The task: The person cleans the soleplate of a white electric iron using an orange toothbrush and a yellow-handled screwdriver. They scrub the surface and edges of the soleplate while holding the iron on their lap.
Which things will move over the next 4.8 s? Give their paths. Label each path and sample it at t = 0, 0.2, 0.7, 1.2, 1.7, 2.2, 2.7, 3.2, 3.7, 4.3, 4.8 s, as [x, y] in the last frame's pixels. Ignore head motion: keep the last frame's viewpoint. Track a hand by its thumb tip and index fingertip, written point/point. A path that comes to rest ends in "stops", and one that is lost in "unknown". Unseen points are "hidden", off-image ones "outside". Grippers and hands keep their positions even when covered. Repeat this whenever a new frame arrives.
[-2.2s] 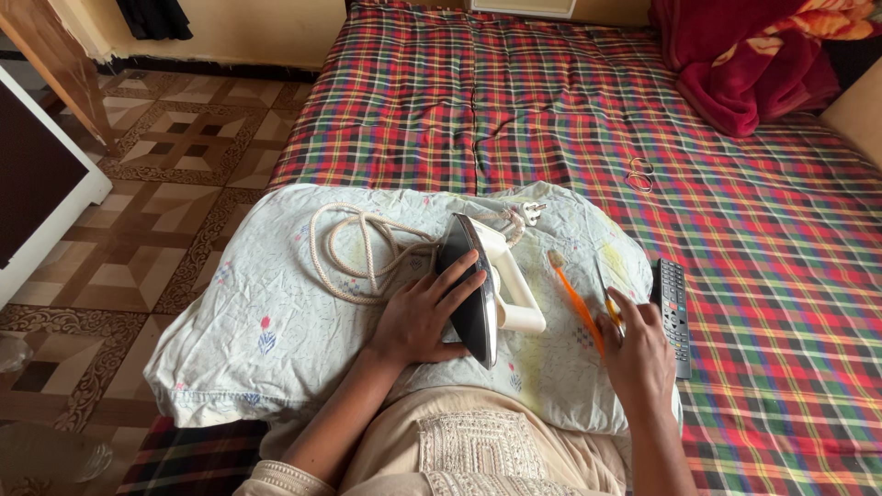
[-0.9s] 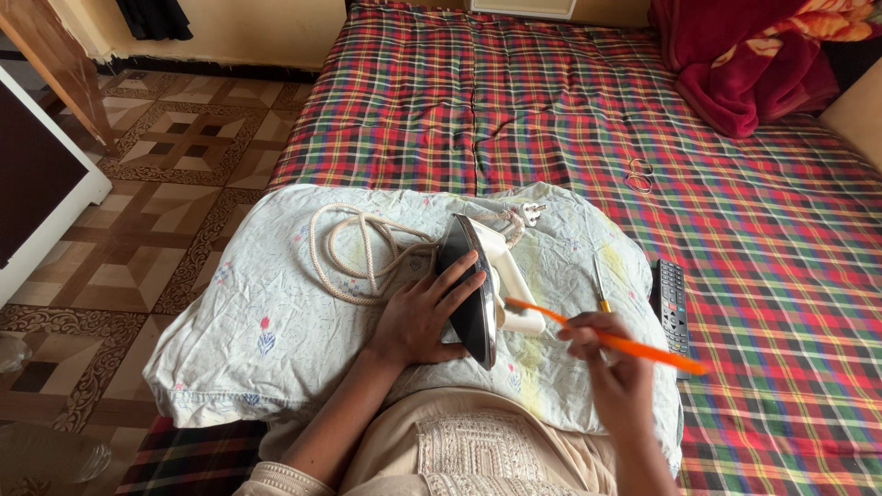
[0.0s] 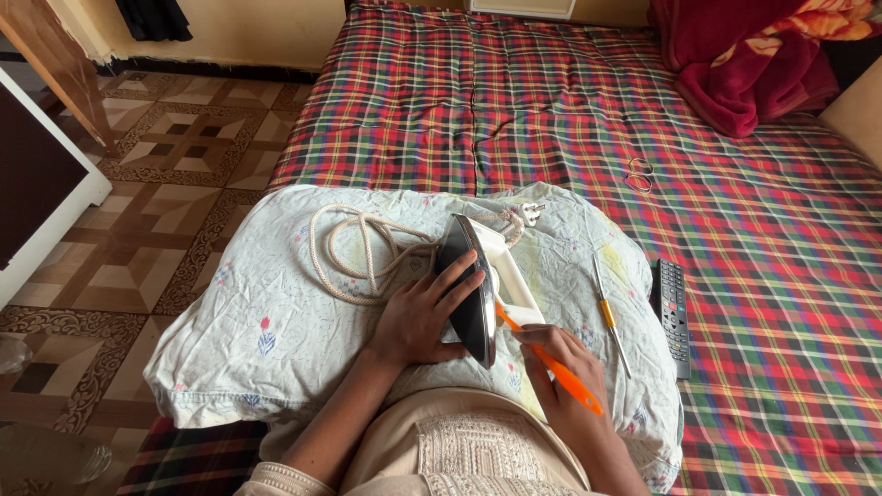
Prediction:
white electric iron: [488, 287] [487, 287] [474, 282] [474, 285] [430, 253] [428, 251] stops
orange toothbrush: [549, 360] [556, 358] [539, 360] [520, 343] [537, 295] [511, 217] [484, 240] [490, 242] [498, 248] [502, 248] [495, 259]
left hand: [468, 353]/[479, 271] [467, 353]/[479, 274] [464, 337]/[451, 262] [473, 356]/[453, 271] [391, 291]/[395, 239] [350, 188]/[360, 184] [368, 191]/[380, 187] [371, 202]/[379, 197] stops
right hand: [529, 353]/[526, 340] [534, 347]/[533, 343] [525, 360]/[534, 342] [514, 360]/[523, 340] [549, 311]/[540, 298] [539, 221]/[533, 218] [516, 246]/[509, 240] [520, 247]/[512, 242] [522, 249]/[522, 243] [518, 238]/[514, 234] [502, 247]/[499, 245]

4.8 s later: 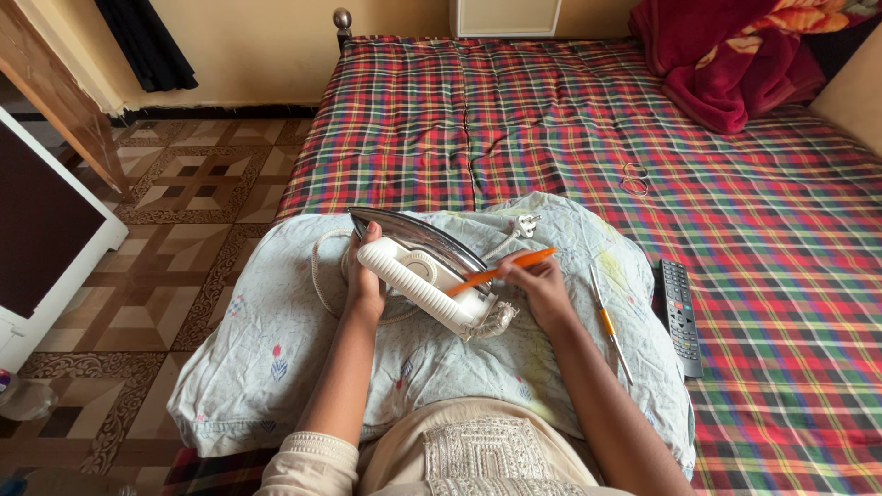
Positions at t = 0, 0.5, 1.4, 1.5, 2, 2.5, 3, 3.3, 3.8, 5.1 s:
orange toothbrush: [499, 271] [503, 258] [506, 242] [509, 247] [512, 246] [507, 250] [494, 251] [516, 266] [536, 294] [526, 359]
right hand: [505, 259]/[502, 258] [522, 244]/[521, 246] [525, 242]/[511, 237] [531, 238]/[514, 236] [530, 245]/[513, 237] [526, 245]/[510, 241] [519, 256]/[506, 251] [542, 252]/[530, 252] [553, 297]/[535, 298] [633, 305]/[619, 287]

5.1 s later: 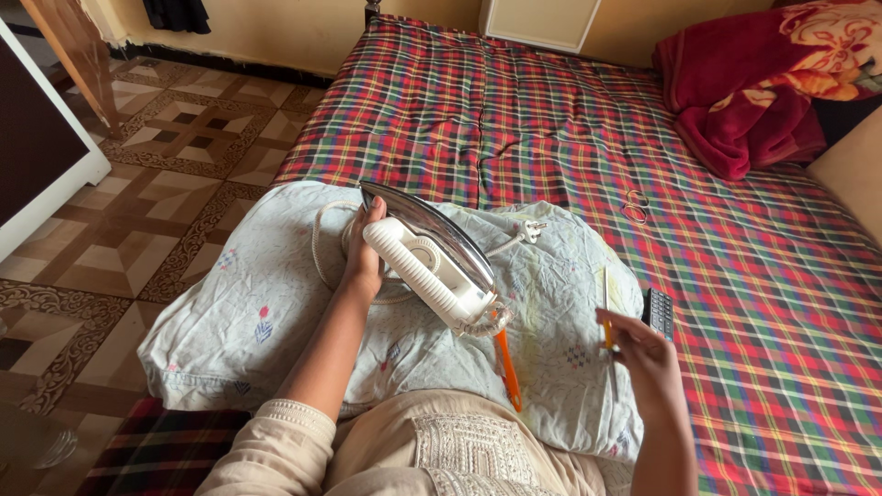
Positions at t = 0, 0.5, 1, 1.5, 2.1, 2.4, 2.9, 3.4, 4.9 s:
yellow-handled screwdriver: [609, 335] [552, 240] [534, 254] [524, 258] [542, 265] [550, 269] [545, 267] [549, 269] [542, 267]
right hand: [615, 329]/[604, 309] [544, 232]/[540, 222] [525, 251]/[518, 247] [518, 256]/[512, 256] [526, 259]/[518, 256] [534, 260]/[525, 258] [529, 262]/[522, 262] [532, 263]/[524, 262] [524, 260]/[516, 260]

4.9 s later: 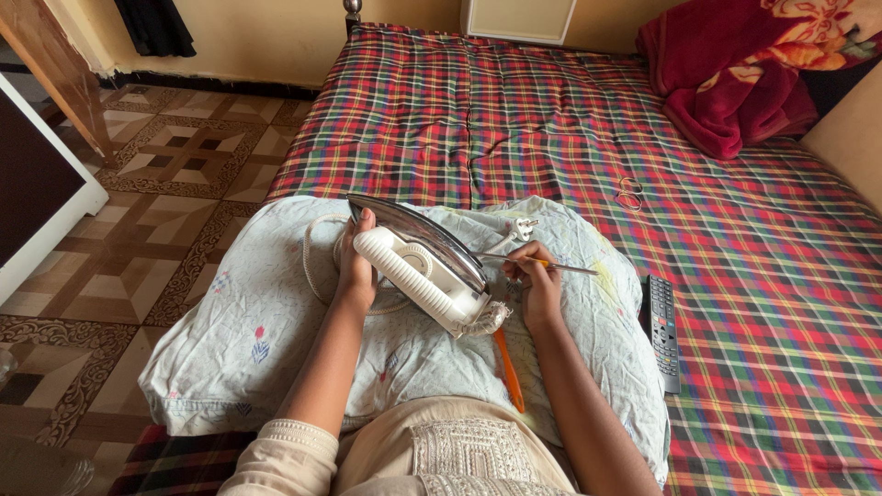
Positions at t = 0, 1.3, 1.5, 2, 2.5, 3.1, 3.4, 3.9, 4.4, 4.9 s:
white electric iron: [422, 263] [428, 261] [425, 263] [427, 263] [420, 279] [415, 293] stops
yellow-handled screwdriver: [539, 262] [530, 243] [508, 235] [509, 247] [507, 235] [507, 269] [498, 264] [505, 277] [498, 264] [509, 282]
left hand: [364, 210]/[376, 213] [368, 209]/[381, 207] [365, 214]/[381, 215] [367, 213]/[380, 212] [360, 207]/[370, 225] [338, 217]/[378, 219] stops
right hand: [521, 256]/[513, 257] [507, 241]/[496, 240] [486, 232]/[478, 232] [484, 244]/[481, 238] [475, 227]/[468, 218] [484, 274]/[480, 266] [473, 269]/[471, 264] [481, 282]/[479, 275] [473, 271]/[470, 266] [487, 282]/[479, 276]

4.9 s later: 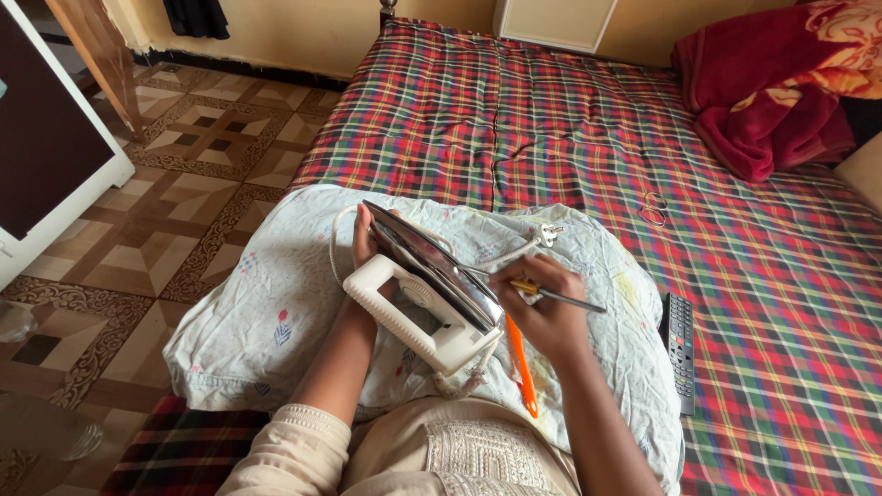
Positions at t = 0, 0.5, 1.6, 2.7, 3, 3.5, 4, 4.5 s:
yellow-handled screwdriver: [528, 288] [540, 305] [565, 334] [567, 335] [553, 325] [538, 317] [534, 305] [521, 300]
right hand: [505, 286]/[498, 280] [519, 302]/[508, 292] [541, 327]/[533, 320] [543, 328]/[534, 319] [529, 320]/[522, 310] [518, 313]/[509, 303] [517, 302]/[504, 291] [500, 296]/[491, 286]

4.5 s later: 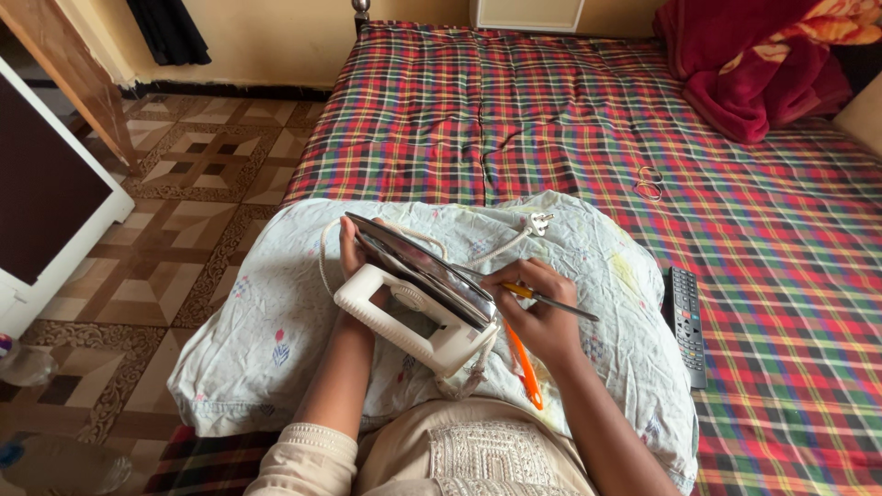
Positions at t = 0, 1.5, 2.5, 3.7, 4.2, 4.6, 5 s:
white electric iron: [422, 295] [425, 289] [425, 290] [440, 280] [482, 280] [482, 275] [479, 266]
yellow-handled screwdriver: [521, 291] [494, 243] [494, 240] [521, 247] [554, 229] [568, 231] [573, 233]
left hand: [339, 221]/[380, 228] [346, 214]/[392, 213] [346, 216]/[385, 217] [373, 204]/[391, 187] [467, 216]/[449, 164] [468, 210]/[455, 156] [482, 198]/[473, 148]
right hand: [500, 290]/[489, 281] [461, 238]/[451, 230] [464, 239]/[456, 235] [484, 237]/[478, 226] [518, 215]/[510, 205] [530, 215]/[521, 208] [542, 211]/[532, 202]

